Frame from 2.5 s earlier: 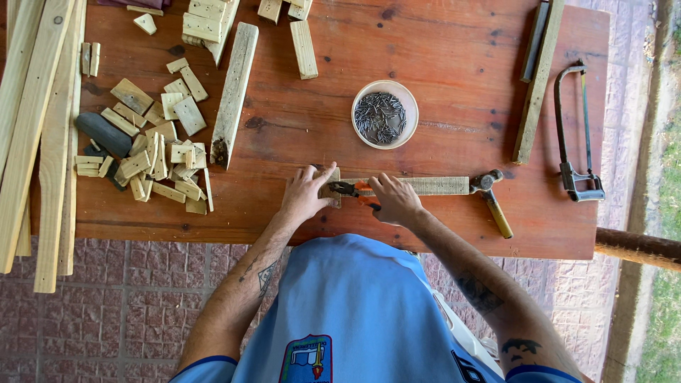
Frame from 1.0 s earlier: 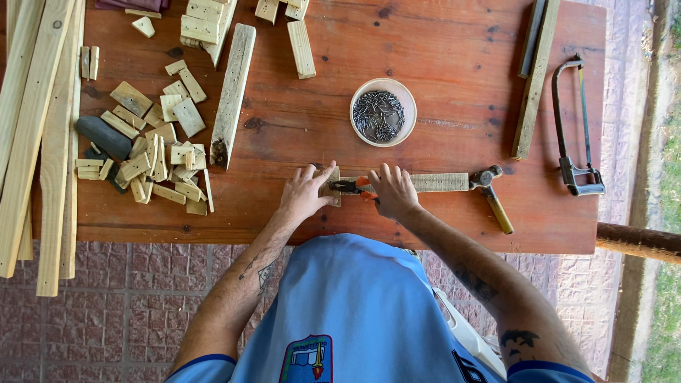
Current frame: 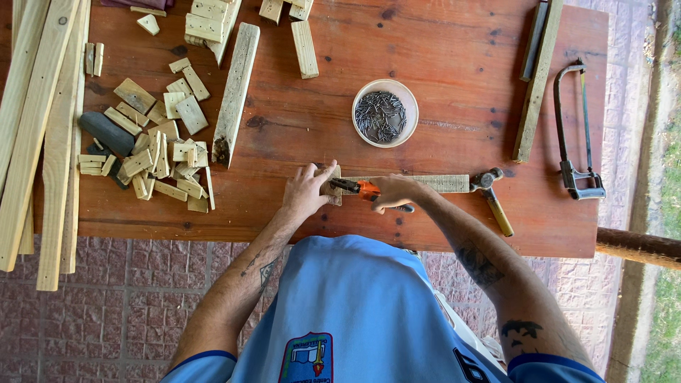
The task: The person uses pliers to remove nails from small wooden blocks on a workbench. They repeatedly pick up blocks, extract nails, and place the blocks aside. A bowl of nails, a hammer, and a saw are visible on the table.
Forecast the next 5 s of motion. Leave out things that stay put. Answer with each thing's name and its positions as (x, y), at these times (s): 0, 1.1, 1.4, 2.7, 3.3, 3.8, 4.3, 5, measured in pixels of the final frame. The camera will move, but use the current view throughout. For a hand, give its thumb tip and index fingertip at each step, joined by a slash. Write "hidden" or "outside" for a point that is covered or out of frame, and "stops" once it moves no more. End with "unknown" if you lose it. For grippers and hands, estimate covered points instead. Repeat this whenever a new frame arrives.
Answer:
orange-handled pliers: (361, 188) (356, 190) (358, 187) (401, 136) (407, 135) (404, 151) (395, 166) (342, 187)
wide wooden block with a knot: (333, 186) (331, 189) (332, 187) (336, 188) (155, 171) (161, 163) stops
left hand: (340, 202)/(335, 164) (337, 204)/(336, 165) (338, 202)/(335, 166) (339, 186)/(339, 173) (151, 182)/(138, 181) (169, 187)/(148, 180) (260, 177)/(260, 164) (321, 203)/(318, 169)
right hand: (381, 212)/(375, 196) (376, 201)/(374, 183) (378, 201)/(374, 179) (399, 154)/(411, 153) (405, 162)/(413, 155) (407, 179)/(415, 171) (401, 192)/(408, 186) (364, 200)/(362, 195)

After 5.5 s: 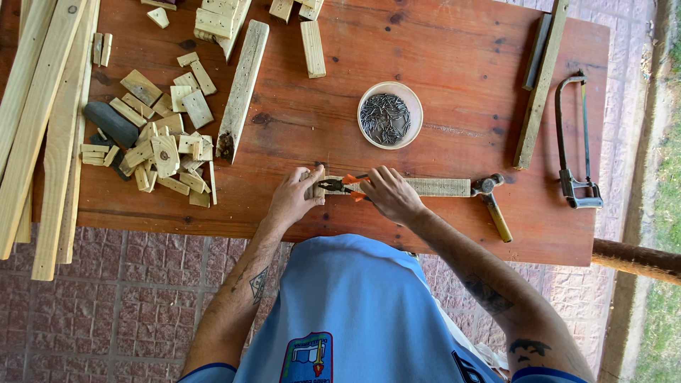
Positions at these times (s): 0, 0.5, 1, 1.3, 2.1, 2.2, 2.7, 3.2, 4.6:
orange-handled pliers: (347, 186) (347, 186) (351, 183) (352, 183) (347, 187) (347, 187) (349, 186) (386, 165) (366, 193)
narrow wooden block: (319, 187) (320, 187) (320, 188) (320, 187) (320, 187) (320, 187) (321, 188) (322, 184) (181, 139)
right hand: (371, 193)/(365, 187) (365, 203)/(361, 179) (365, 199)/(362, 180) (369, 203)/(358, 185) (369, 203)/(362, 179) (370, 202)/(362, 179) (363, 193)/(363, 172) (393, 188)/(397, 160) (365, 218)/(374, 215)

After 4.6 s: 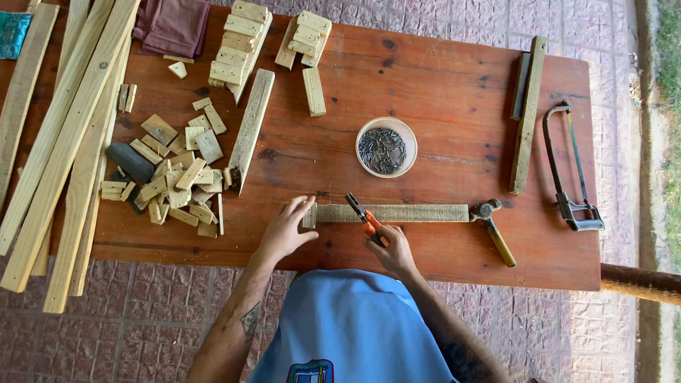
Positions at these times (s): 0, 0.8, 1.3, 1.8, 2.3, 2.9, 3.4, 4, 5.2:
orange-handled pliers: (366, 218) (379, 277) (353, 253) (338, 227) (338, 218) (341, 221) (339, 220) (342, 218) (402, 160)
small pale wooden block: (309, 215) (312, 213) (314, 213) (318, 214) (313, 214) (313, 213) (314, 214) (314, 214) (197, 193)
left hand: (317, 231)/(313, 197) (322, 228)/(315, 203) (322, 227)/(318, 204) (319, 229)/(318, 203) (318, 228)/(317, 198) (316, 228)/(318, 194) (315, 231)/(319, 197) (316, 228)/(319, 198) (190, 195)/(185, 182)
right hand: (366, 243)/(375, 240) (373, 301)/(382, 296) (350, 278)/(359, 272) (347, 247)/(348, 241) (356, 233)/(355, 227) (355, 243)/(354, 217) (361, 234)/(353, 212) (356, 238)/(353, 215) (396, 182)/(408, 180)

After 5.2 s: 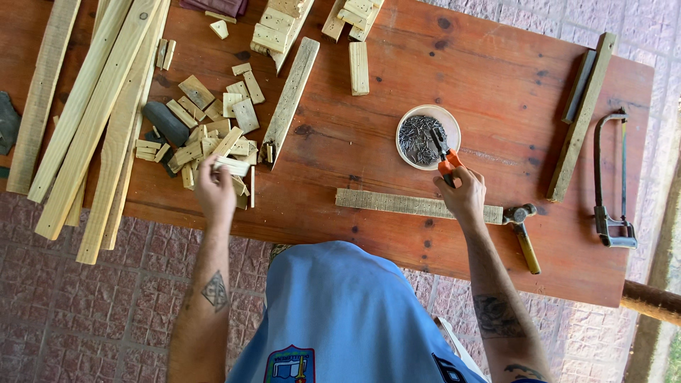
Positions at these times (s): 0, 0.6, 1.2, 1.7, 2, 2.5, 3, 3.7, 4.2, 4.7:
orange-handled pliers: (446, 159) (462, 194) (454, 208) (418, 215) (418, 214) (412, 212) hidden hidden (415, 210) (415, 210)
long weathered wooden slat: (418, 206) (424, 207) (306, 219) (302, 122) (307, 99) (300, 110) (298, 105) (297, 106) (297, 105) (319, 59)
small pale wooden block: (232, 166) (221, 153) stops
rectangular wooden block: (360, 68) (360, 68) (360, 68) (360, 68) (360, 68) (360, 68) (355, 54) (302, 175) stops
short wood piece with nailed-on blocks: (353, 15) (353, 15) (353, 15) (353, 15) (353, 15) (353, 15) (353, 15) (357, 9) (361, 7) (371, 146)
wooden slat with a dark pointed end: (291, 101) (291, 101) (291, 101) (291, 101) (291, 101) (291, 101) (291, 101) (292, 98) (291, 92) (308, 42)
left hand: (228, 169)/(224, 156) (385, 220)/(386, 187) (263, 262)/(251, 242) (298, 181)/(276, 170) (305, 152)/(283, 130) (307, 122)/(285, 84) (308, 122)/(290, 90) (310, 125)/(290, 90) (311, 120)/(291, 88) (331, 77)/(317, 41)
right hand: (437, 181)/(449, 180) (449, 210)/(456, 220) (439, 223)/(446, 231) (408, 236)/(417, 238) (408, 233)/(414, 233) (404, 200)/(415, 200) (351, 59)/(362, 40) (346, 31)/(370, 35) (361, 26)/(362, 36) (372, 166)/(377, 164)

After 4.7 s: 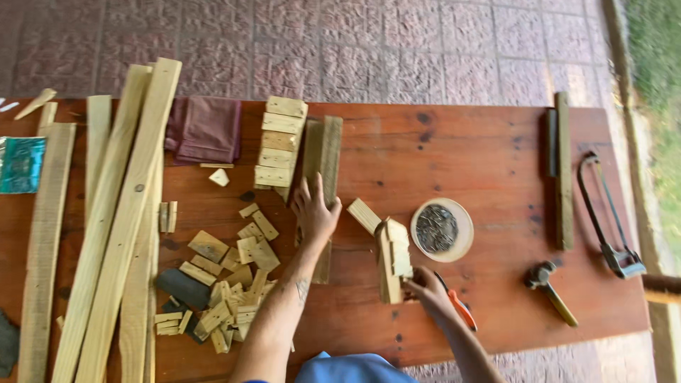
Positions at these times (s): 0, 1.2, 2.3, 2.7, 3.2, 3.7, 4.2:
orange-handled pliers: (454, 301) (447, 303) (484, 310) (473, 299) (450, 295) stops
long weathered wooden slat: (328, 197) (347, 205) stops
short wood piece with nailed-on blocks: (394, 259) (411, 309) (420, 308) stops
wooden slat with a dark pointed end: (309, 176) (331, 195) stops
left hand: (337, 201)/(317, 174) (394, 312)/(368, 295) (430, 336)/(438, 289) (441, 331)/(440, 293) (445, 331)/(441, 294) (456, 333)/(442, 291) (455, 327)/(442, 289)
right hand: (401, 279)/(402, 271) (447, 322)/(461, 309) (490, 336)/(497, 329) (494, 321)/(494, 310) (470, 298)/(471, 297) (468, 292)/(472, 293) (467, 295)/(475, 291)

